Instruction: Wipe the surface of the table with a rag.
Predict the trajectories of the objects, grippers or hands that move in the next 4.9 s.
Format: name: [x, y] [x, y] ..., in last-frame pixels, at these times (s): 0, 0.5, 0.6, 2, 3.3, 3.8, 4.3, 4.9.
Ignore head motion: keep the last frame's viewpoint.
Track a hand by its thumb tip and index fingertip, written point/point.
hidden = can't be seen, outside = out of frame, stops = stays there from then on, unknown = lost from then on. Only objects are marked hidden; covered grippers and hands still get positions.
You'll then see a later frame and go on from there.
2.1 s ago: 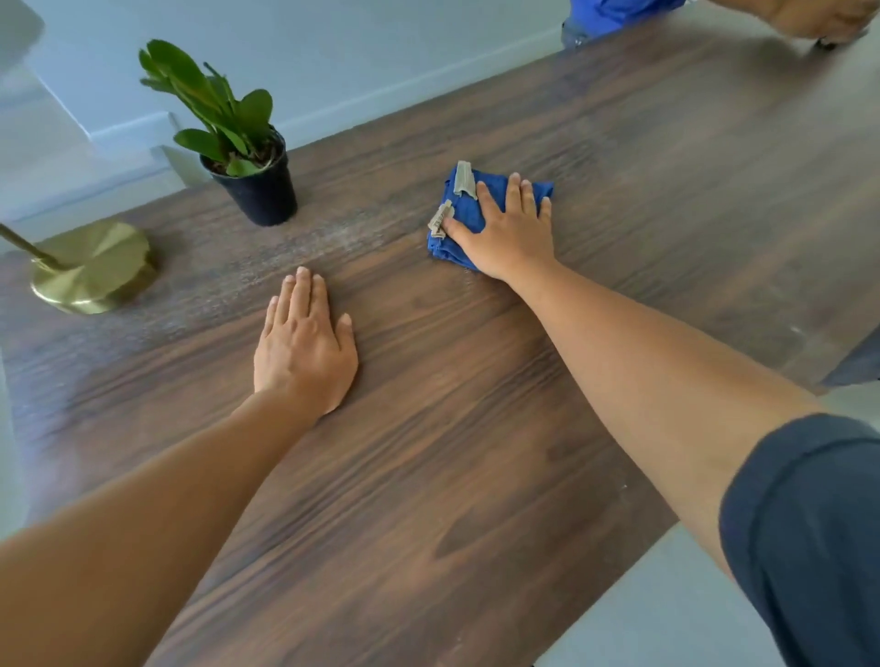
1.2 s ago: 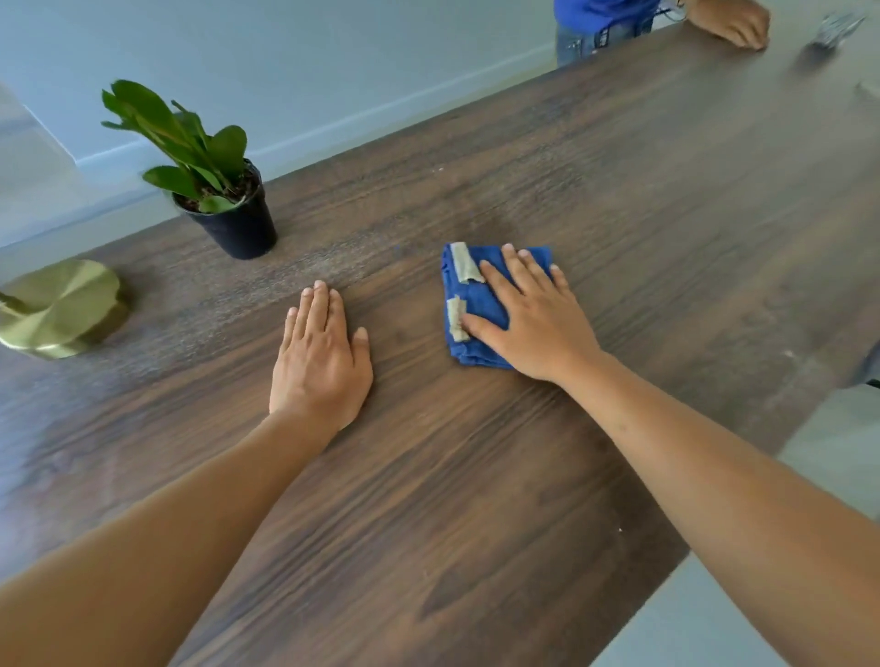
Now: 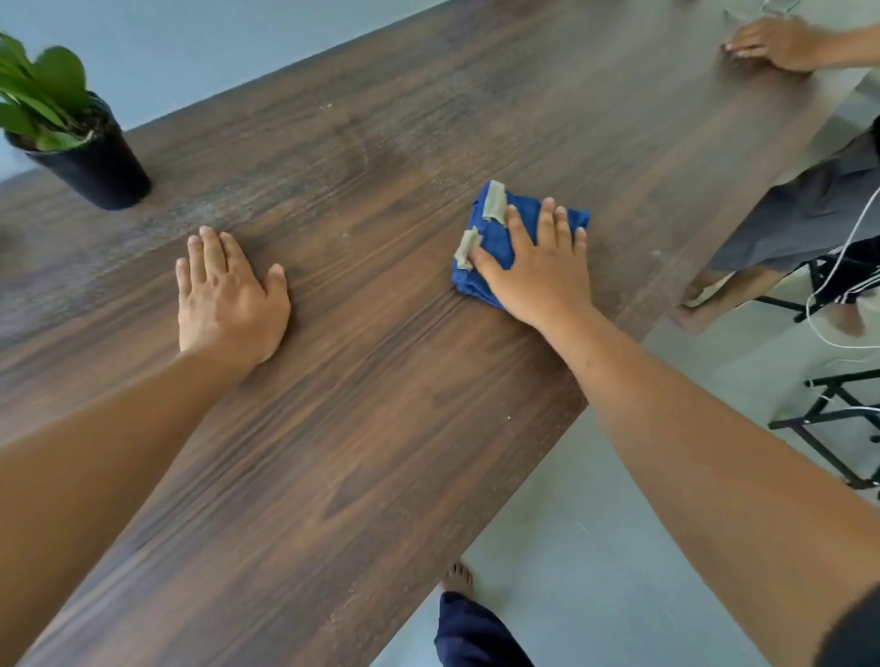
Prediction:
blue rag with white tags: [512, 246] [473, 368] [514, 373] [439, 130] [397, 103] [317, 95] [318, 104] [303, 84]
left hand: [271, 266]/[214, 234] [308, 276]/[257, 240] [306, 276]/[256, 241] [286, 216]/[249, 184] [261, 195]/[216, 165] [258, 191]/[214, 162] [257, 190]/[214, 161] [253, 196]/[211, 165]
right hand: [470, 251]/[512, 211] [439, 381]/[468, 305] [482, 394]/[511, 316] [399, 133]/[438, 104] [363, 110]/[389, 80] [299, 89]/[301, 67] [311, 97]/[309, 70] [280, 83]/[290, 59]

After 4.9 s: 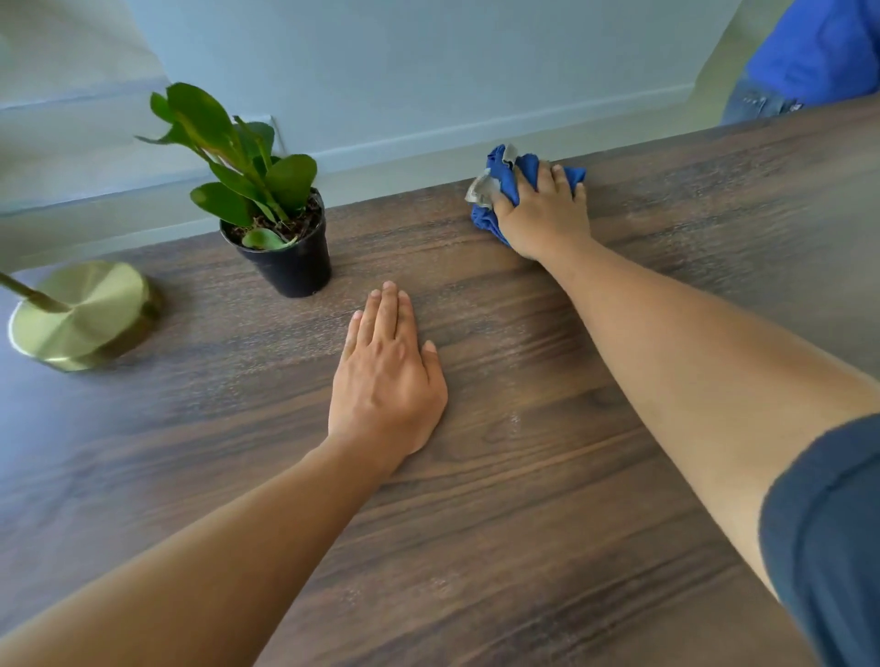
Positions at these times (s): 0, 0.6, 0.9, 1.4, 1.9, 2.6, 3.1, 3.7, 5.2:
blue rag with white tags: [520, 195] [541, 264] [520, 368] [495, 354] [466, 341] [408, 264] [411, 220] [411, 203] [481, 406]
left hand: [427, 334]/[396, 281] [329, 413]/[318, 348] [326, 411]/[316, 347] [319, 408]/[302, 345] [325, 405]/[307, 342] [347, 373]/[325, 311] [345, 374]/[320, 312] [343, 372]/[318, 309] [334, 379]/[312, 319]
right hand: [497, 192]/[516, 164] [492, 267]/[538, 238] [476, 409]/[502, 329] [446, 388]/[476, 314] [433, 353]/[453, 304] [379, 278]/[388, 228] [392, 226]/[395, 197] [393, 202]/[402, 209] [422, 459]/[459, 369]

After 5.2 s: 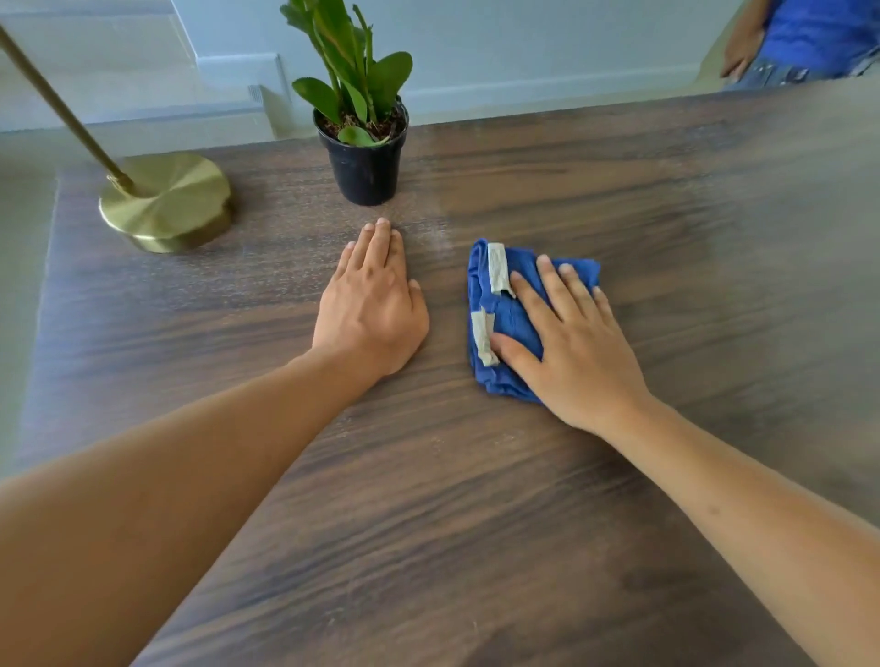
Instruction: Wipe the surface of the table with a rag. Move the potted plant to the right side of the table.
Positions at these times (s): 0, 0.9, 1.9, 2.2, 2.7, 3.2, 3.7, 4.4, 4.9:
blue rag with white tags: [525, 318] [488, 397] [430, 349] [475, 487] [324, 508] [335, 421] [357, 439] stops
green plant in black pot: [357, 110] [357, 110] [357, 110] [357, 110] [357, 110] [357, 110] [357, 110] [544, 96] [590, 125]
left hand: [411, 274]/[388, 221] [360, 293]/[364, 255] [187, 397]/[183, 335] [182, 400]/[181, 341] [184, 400]/[180, 338] [184, 395]/[187, 340] [322, 198]/[298, 155] [516, 171]/[514, 125] [546, 193]/[519, 152]
right hand: [497, 338]/[519, 274] [449, 428]/[481, 349] [381, 377]/[434, 322] [429, 548]/[478, 440] [247, 563]/[321, 441] [273, 460]/[317, 353] [397, 189]/[429, 150] [537, 172]/[557, 127] [577, 205]/[612, 175]

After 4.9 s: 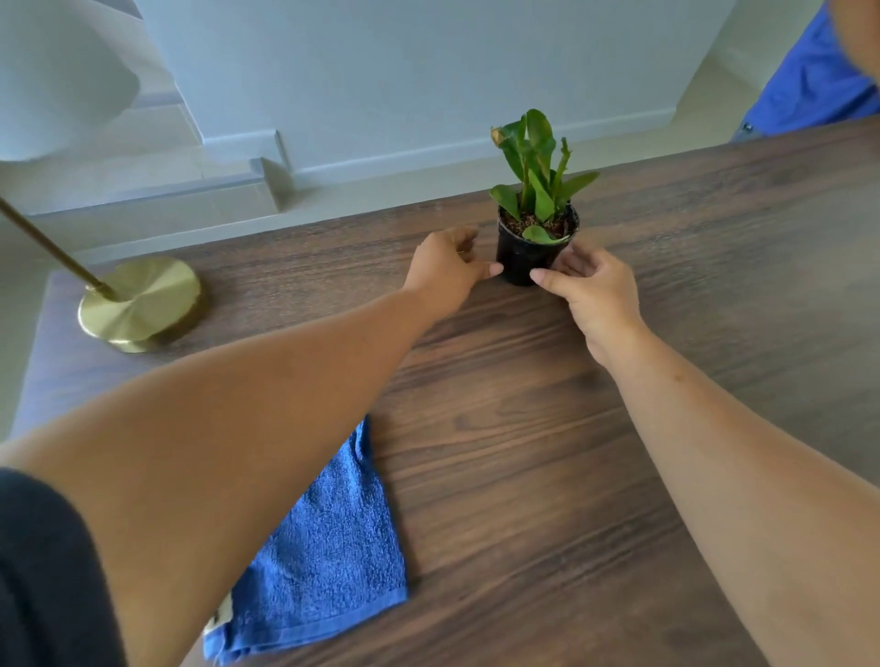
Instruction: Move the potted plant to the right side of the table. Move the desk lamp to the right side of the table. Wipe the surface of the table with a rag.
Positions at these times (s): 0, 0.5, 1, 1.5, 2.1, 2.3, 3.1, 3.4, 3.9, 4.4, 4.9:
blue rag with white tags: [316, 547] [316, 547] [316, 547] [316, 547] [316, 547] [316, 547] [294, 510] [335, 400] [362, 245] [356, 286] [366, 311]
brass desk lamp with white shade: [140, 301] [140, 301] [141, 298] [254, 292] [463, 320] stops
left hand: [500, 271]/[475, 233] [165, 294]/[184, 336] [63, 241]/[94, 247] [177, 231]/[210, 245] [429, 257]/[442, 275] [440, 253]/[450, 275] [169, 431]/[177, 384] [183, 402]/[176, 350] [185, 388]/[179, 336] [181, 392]/[172, 339] [179, 392]/[179, 341]
right hand: [531, 281]/[565, 248] [325, 321]/[337, 290] [117, 355]/[178, 255] [210, 342]/[280, 254] [429, 358]/[492, 286] [437, 356]/[495, 281] [205, 626]/[276, 493] [268, 443]/[304, 379] [312, 243]/[346, 218] [295, 282]/[350, 244] [322, 303]/[370, 271]

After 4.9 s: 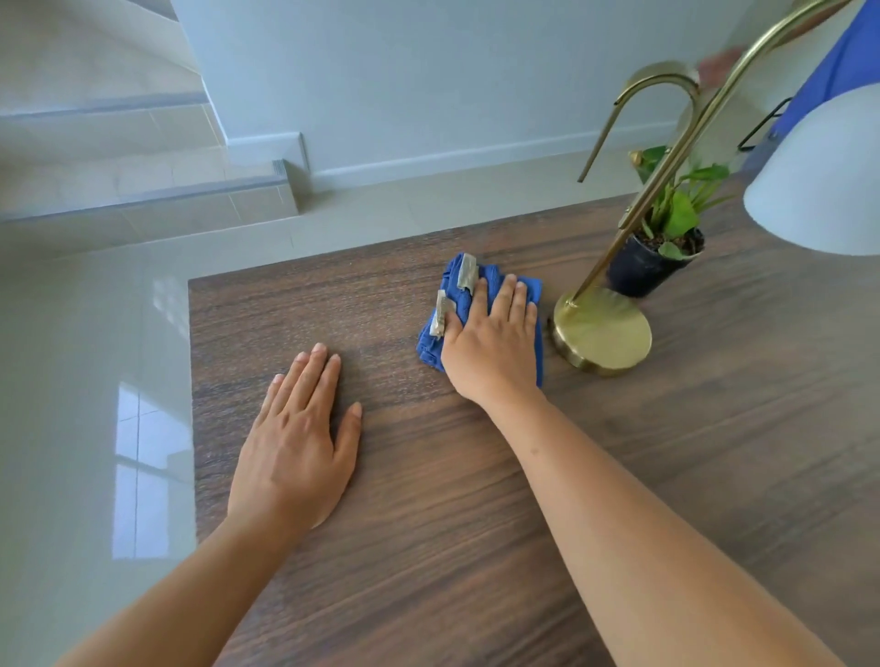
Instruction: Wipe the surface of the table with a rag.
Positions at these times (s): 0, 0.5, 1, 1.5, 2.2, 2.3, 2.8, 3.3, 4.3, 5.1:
blue rag with white tags: [480, 319] [486, 237] [504, 231] [464, 262] [481, 331] [483, 309] [500, 366] [491, 356] [387, 316] [393, 372]
left hand: [354, 402]/[332, 351] [354, 402]/[330, 347] [355, 400]/[331, 345] [352, 400]/[327, 347] [355, 401]/[329, 351] [354, 400]/[328, 349] [354, 399]/[327, 347] [353, 400]/[327, 349] [315, 396]/[284, 347] [300, 398]/[270, 353]
right hand: [454, 313]/[491, 282] [456, 222]/[500, 209] [467, 215]/[518, 203] [433, 251]/[475, 227] [442, 324]/[495, 288] [443, 308]/[492, 272] [455, 372]/[494, 316] [447, 358]/[502, 311] [363, 312]/[370, 278] [367, 385]/[364, 341]

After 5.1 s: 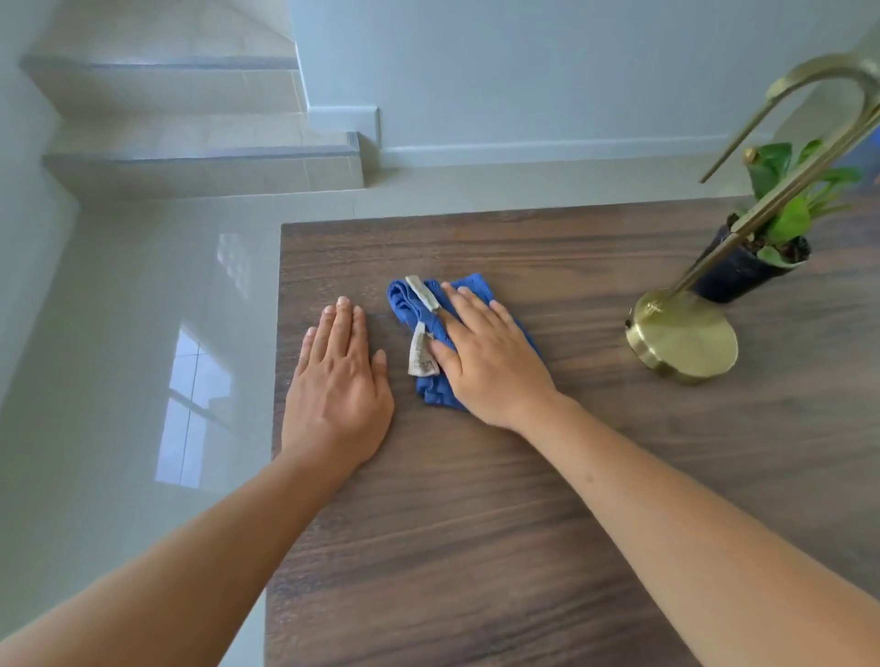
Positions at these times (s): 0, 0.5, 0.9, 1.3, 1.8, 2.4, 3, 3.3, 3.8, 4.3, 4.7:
blue rag with white tags: [459, 338] [472, 291] [500, 246] [458, 270] [489, 369] [435, 398] [417, 278] [381, 293] [372, 257] [327, 238] [420, 250]
left hand: [375, 345]/[351, 300] [375, 348]/[351, 302] [374, 346]/[353, 299] [370, 348]/[352, 301] [372, 349]/[350, 303] [487, 409]/[431, 333] [438, 271]/[428, 231] [401, 281]/[388, 240] [389, 246]/[369, 210] [344, 223]/[323, 196] [446, 245]/[439, 211]
right hand: [436, 345]/[436, 303] [423, 292]/[447, 250] [459, 237]/[484, 211] [416, 266]/[434, 232] [552, 353]/[550, 313] [541, 361]/[548, 328] [520, 326]/[517, 290] [519, 326]/[517, 289] [522, 326]/[523, 288] [514, 326]/[530, 284] [504, 327]/[528, 281]

